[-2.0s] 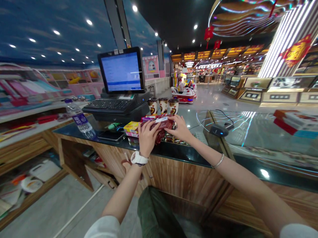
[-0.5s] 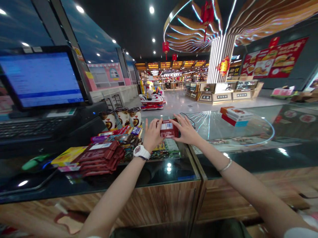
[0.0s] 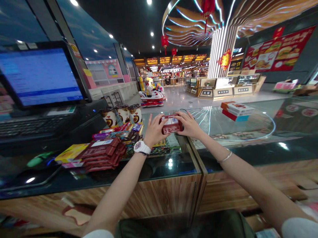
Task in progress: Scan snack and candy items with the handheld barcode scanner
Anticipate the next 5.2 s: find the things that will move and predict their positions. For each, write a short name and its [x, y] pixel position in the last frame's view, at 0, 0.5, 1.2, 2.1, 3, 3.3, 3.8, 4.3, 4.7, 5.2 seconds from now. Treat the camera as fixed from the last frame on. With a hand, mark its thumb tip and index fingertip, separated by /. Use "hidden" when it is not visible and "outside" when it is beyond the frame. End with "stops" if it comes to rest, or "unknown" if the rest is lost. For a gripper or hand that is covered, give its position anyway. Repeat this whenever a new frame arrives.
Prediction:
dark red snack packet: [171, 124] [168, 121] [169, 122] [165, 120] [161, 122] [161, 122] [161, 122] [162, 122] [163, 122] [167, 117]
black handheld barcode scanner: [184, 131] [184, 131] [185, 131] hidden [184, 123] [184, 123] [183, 129] [182, 133] [180, 134] [179, 130]
left hand: [169, 133]/[169, 120] [166, 130]/[165, 121] [166, 131]/[166, 122] [162, 130]/[161, 121] [159, 131]/[158, 124] [159, 131]/[159, 123] [159, 130]/[158, 123] [159, 130]/[159, 122] [160, 130]/[160, 122] [165, 126]/[163, 118]
right hand: [178, 131]/[172, 117] [193, 120]/[185, 113] [191, 132]/[182, 127] unknown

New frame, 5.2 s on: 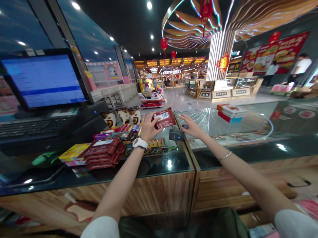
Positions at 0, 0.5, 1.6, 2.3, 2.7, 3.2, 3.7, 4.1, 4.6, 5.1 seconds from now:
dark red snack packet: [164, 118] [190, 118] [221, 127] [220, 126] [214, 120] [212, 115] [211, 115] [214, 119] stops
left hand: [163, 127]/[161, 120] [189, 128]/[187, 120] [225, 133]/[218, 126] [223, 135]/[221, 133] [221, 130]/[217, 124] [214, 123]/[213, 118] [214, 123]/[212, 117] [212, 125]/[211, 117] [192, 131]/[193, 120] [147, 143]/[146, 133]
right hand: [182, 128]/[177, 118] [196, 127]/[189, 117] [227, 132]/[221, 128] [230, 135]/[223, 130] [220, 131]/[218, 124] [216, 124]/[215, 118] [216, 123]/[215, 117] [217, 122]/[216, 113] [201, 127]/[199, 114] [161, 145]/[155, 131]

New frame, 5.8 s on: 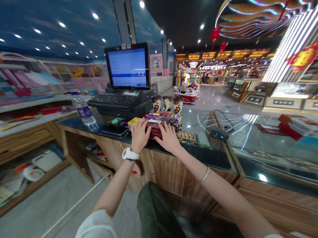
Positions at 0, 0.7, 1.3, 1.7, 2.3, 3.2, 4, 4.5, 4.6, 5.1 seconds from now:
dark red snack packet: [155, 124] [154, 125] [160, 121] [187, 115] [210, 114] [212, 114] [207, 113] [203, 114] stops
black handheld barcode scanner: [220, 134] [220, 134] [220, 134] [220, 134] [220, 134] [220, 134] [220, 134] [218, 130] [218, 130] [227, 118]
left hand: [150, 127]/[149, 120] [150, 129]/[150, 125] [157, 123]/[160, 121] [186, 121]/[186, 118] [209, 124]/[209, 109] [207, 120]/[211, 111] [203, 120]/[205, 113] [199, 121]/[201, 114] stops
right hand: [156, 137]/[159, 124] [155, 133]/[158, 125] [167, 124]/[164, 123] [194, 119]/[189, 118] [216, 119]/[211, 118] [215, 122]/[214, 112] [224, 120]/[221, 111] [226, 133]/[216, 126] [226, 133]/[215, 127] [228, 126]/[222, 119]

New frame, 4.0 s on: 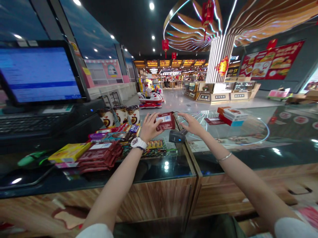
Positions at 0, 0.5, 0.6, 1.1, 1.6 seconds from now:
black handheld barcode scanner: [177, 136] [177, 137] [177, 137] [181, 124] [185, 119]
right hand: [181, 125]/[176, 117] [186, 137]/[176, 132] [186, 137]/[176, 133] [185, 130]/[179, 124] [188, 126]/[186, 123]

